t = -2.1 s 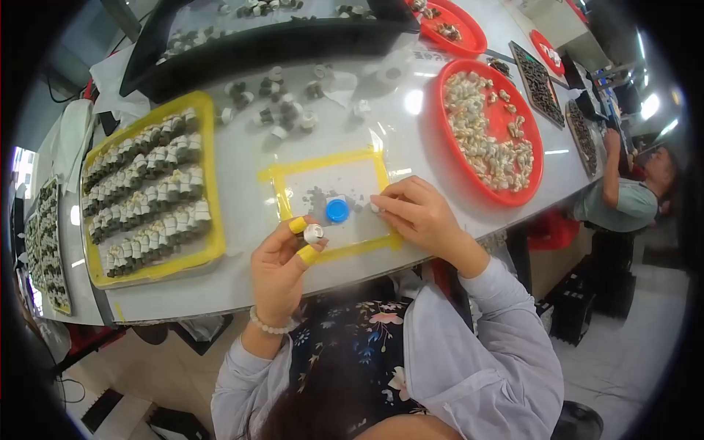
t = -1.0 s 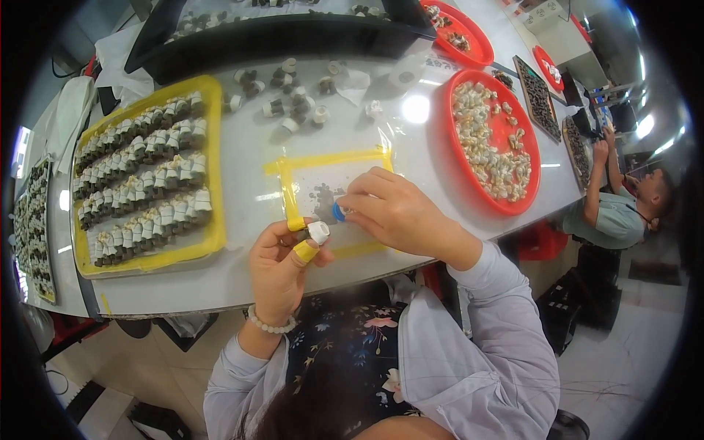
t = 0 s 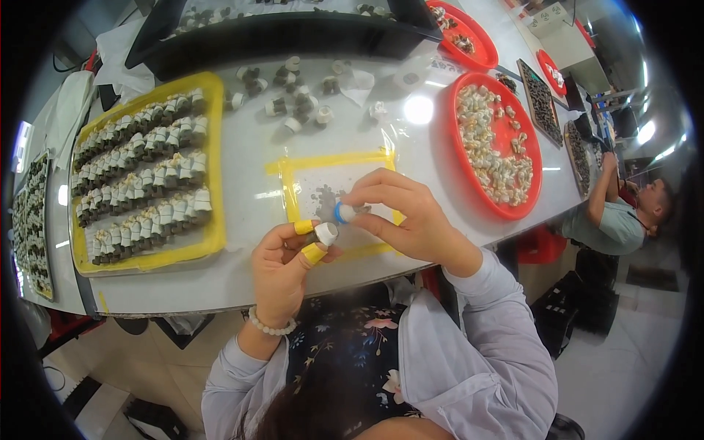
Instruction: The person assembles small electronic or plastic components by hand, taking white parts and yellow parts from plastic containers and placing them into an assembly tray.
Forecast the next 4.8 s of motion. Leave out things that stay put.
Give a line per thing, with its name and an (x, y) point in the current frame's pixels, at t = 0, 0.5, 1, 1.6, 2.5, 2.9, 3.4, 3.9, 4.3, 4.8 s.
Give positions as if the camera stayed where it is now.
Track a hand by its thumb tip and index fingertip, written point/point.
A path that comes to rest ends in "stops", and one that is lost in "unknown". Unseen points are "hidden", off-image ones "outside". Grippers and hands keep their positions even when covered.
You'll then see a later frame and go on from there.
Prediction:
white and olive figurine body: (323, 233) (324, 237) (325, 242) (320, 238) (92, 250) hidden hidden hidden hidden hidden
small white figurine head: (347, 212) (340, 229) (338, 238) (335, 229) (93, 238) hidden hidden hidden hidden hidden
white and olive figurine body: (295, 121) (295, 121) (295, 121) (295, 121) (295, 121) (295, 121) (295, 181) (299, 249) (319, 244) (328, 246)
small white figurine head: hidden hidden hidden hidden (407, 185) (402, 195) (394, 203) (348, 211) (349, 210) (350, 218)
left hand: (318, 245)/(315, 223) (320, 248)/(317, 226) (322, 252)/(319, 234) (317, 252)/(310, 228) (95, 259)/(87, 253) (124, 221)/(112, 197) (292, 137)/(294, 118) (285, 248)/(290, 217) (317, 256)/(315, 228) (324, 257)/(319, 235)
right hand: (360, 221)/(350, 201) (351, 237)/(341, 220) (350, 242)/(338, 226) (490, 133)/(490, 123) (413, 196)/(416, 185) (411, 203)/(406, 184) (401, 212)/(398, 195) (361, 219)/(351, 205) (360, 218)/(351, 203) (363, 230)/(351, 208)

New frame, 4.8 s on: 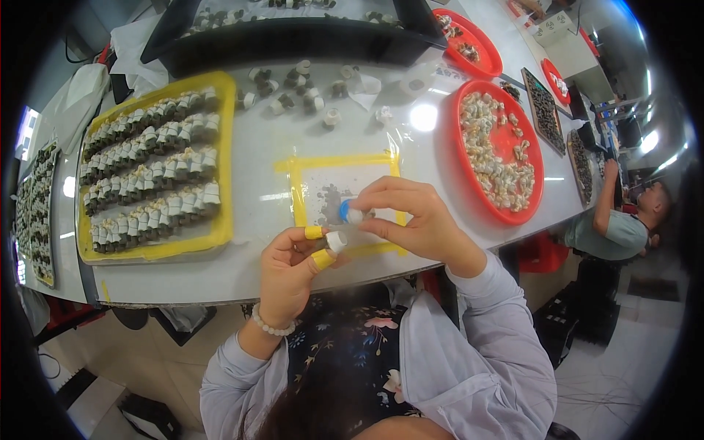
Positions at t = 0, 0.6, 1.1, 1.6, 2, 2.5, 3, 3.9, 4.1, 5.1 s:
white and olive figurine body: (332, 242) (335, 247) (332, 247) (189, 232) (87, 247) (85, 245) hidden hidden hidden hidden
small white figurine head: (354, 216) (348, 242) (343, 240) (202, 210) (89, 234) hidden hidden hidden hidden hidden
white and olive figurine body: (331, 118) (331, 118) (331, 118) (331, 118) (331, 118) (331, 118) (331, 118) (312, 168) (272, 230) (315, 234)
small white figurine head: hidden hidden hidden hidden (418, 173) (403, 186) (394, 200) hidden hidden (353, 208)
left hand: (327, 254)/(323, 232) (332, 255)/(329, 238) (324, 258)/(315, 238) (190, 249)/(173, 231) (87, 254)/(81, 246) (90, 251)/(82, 246) (103, 221)/(95, 200) (296, 173)/(293, 155) (256, 234)/(259, 206) (309, 245)/(310, 227)
right hand: (367, 228)/(356, 206) (360, 249)/(346, 231) (481, 163)/(482, 151) (518, 142)/(518, 135) (424, 181)/(422, 164) (415, 195)/(409, 180) (402, 209)/(400, 192) (381, 213)/(379, 207) (376, 215)/(372, 206) (365, 219)/(353, 202)

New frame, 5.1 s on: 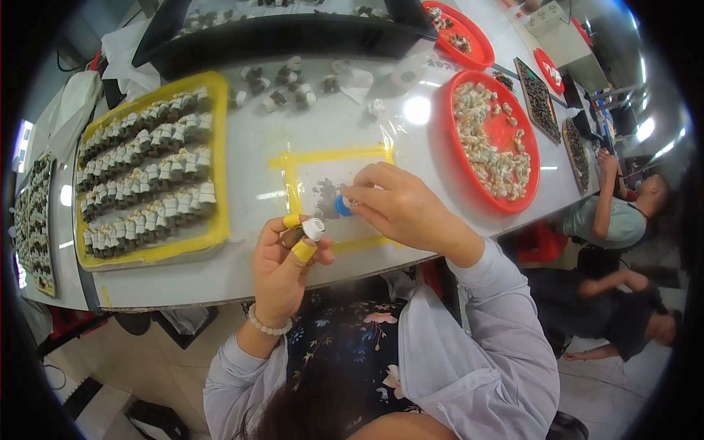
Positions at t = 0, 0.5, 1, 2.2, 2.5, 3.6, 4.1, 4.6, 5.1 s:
white and olive figurine body: (310, 229) (323, 232) (324, 233) (303, 235) (90, 250) (86, 240) hidden hidden hidden
small white figurine head: (348, 201) (349, 201) (339, 225) (318, 217) (91, 233) hidden hidden hidden hidden
left hand: (306, 240)/(306, 222) (320, 246)/(311, 224) (321, 246)/(315, 223) (295, 257)/(283, 230) (108, 261)/(92, 251) (88, 243)/(81, 235) (86, 212)/(82, 207) (94, 202)/(88, 188) (273, 112)/(276, 93)
right hand: (360, 211)/(348, 195) (363, 207)/(349, 192) (353, 232)/(337, 212) (493, 145)/(493, 140) (503, 140)/(504, 132) (413, 195)/(410, 185) (413, 200)/(409, 189) (411, 205)/(408, 195) (404, 212)/(401, 198)

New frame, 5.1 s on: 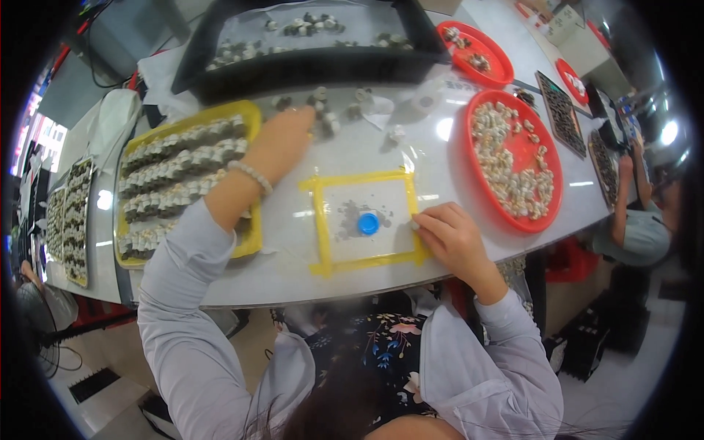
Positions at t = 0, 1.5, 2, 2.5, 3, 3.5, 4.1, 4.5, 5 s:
white and olive figurine body: hidden (349, 250) (350, 250) (357, 258) (360, 256) (255, 251) (122, 215) (119, 213) hidden
small white figurine head: (415, 223) (371, 220) (365, 242) (366, 253) (367, 251) (269, 239) hidden hidden hidden
left hand: (305, 137)/(307, 119) (347, 262)/(347, 241) (347, 261)/(346, 242) (352, 266)/(350, 253) (349, 267)/(342, 247) (264, 267)/(248, 233) (123, 216)/(116, 208) (120, 217)/(114, 209) (175, 166)/(170, 144)
right hand: (424, 231)/(422, 218) (382, 226)/(370, 211) (377, 250)/(363, 232) (375, 257)/(362, 242) (501, 172)/(501, 163) (514, 160)/(512, 147) (431, 202)/(429, 192) (427, 208)/(424, 197) (430, 213)/(426, 196)

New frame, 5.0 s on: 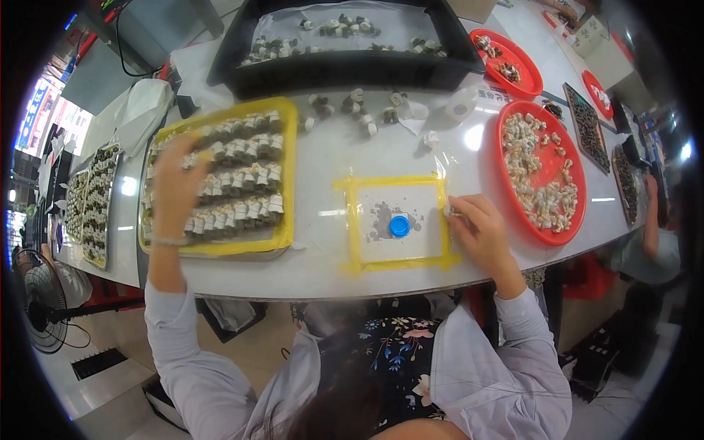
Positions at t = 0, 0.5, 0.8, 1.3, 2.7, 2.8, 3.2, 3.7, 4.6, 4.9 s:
white and olive figurine body: (307, 124) (308, 126) (332, 218) (366, 251) (386, 258) (386, 259) (381, 254) (368, 267) (169, 217) (172, 211)
small white figurine head: (449, 210) (443, 219) (413, 225) (395, 218) (396, 253) (396, 254) (395, 248) (381, 255) (178, 209) (182, 207)
left hand: (204, 160)/(199, 138) (302, 133)/(310, 116) (315, 204)/(335, 200) (352, 249)/(365, 235) (379, 267)/(379, 252) (378, 267)/(378, 254) (374, 262)/(369, 244) (358, 281)/(355, 251) (159, 226)/(163, 209) (160, 223)/(164, 208)
right hand: (457, 220)/(454, 202) (447, 229)/(441, 212) (424, 235)/(416, 219) (410, 234)/(400, 221) (406, 259)/(393, 243) (405, 260)/(392, 244) (486, 202)/(482, 186) (551, 162)/(547, 145) (470, 213)/(466, 196) (465, 218)/(459, 200)

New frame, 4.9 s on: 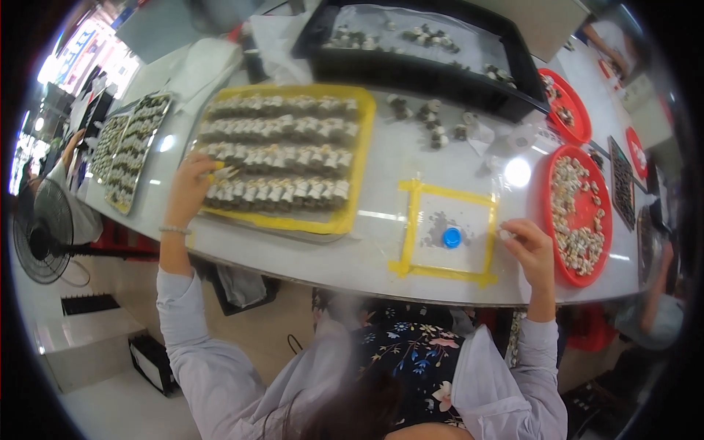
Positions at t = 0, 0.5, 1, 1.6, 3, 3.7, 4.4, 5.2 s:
white and olive figurine body: (403, 112) (403, 112) (406, 130) (425, 255) (426, 262) (433, 267) (200, 180) hidden
small white figurine head: (505, 234) (492, 238) (465, 241) (449, 235) (439, 260) (448, 259) (209, 175) hidden
small white figurine head: hidden hidden hidden hidden hidden hidden (504, 229) (487, 238)
left hand: (203, 182)/(211, 168) (356, 141)/(364, 122) (406, 140)/(409, 130) (415, 261)/(418, 243) (422, 270)/(422, 256) (416, 282)/(416, 251) (187, 189)/(190, 176) (433, 157)/(440, 143)
right hand: (507, 243)/(504, 225) (497, 248)/(498, 231) (473, 248)/(471, 233) (458, 246)/(454, 234) (448, 268)/(442, 249) (579, 204)/(582, 196) (512, 240)/(508, 223) (493, 249)/(493, 230)

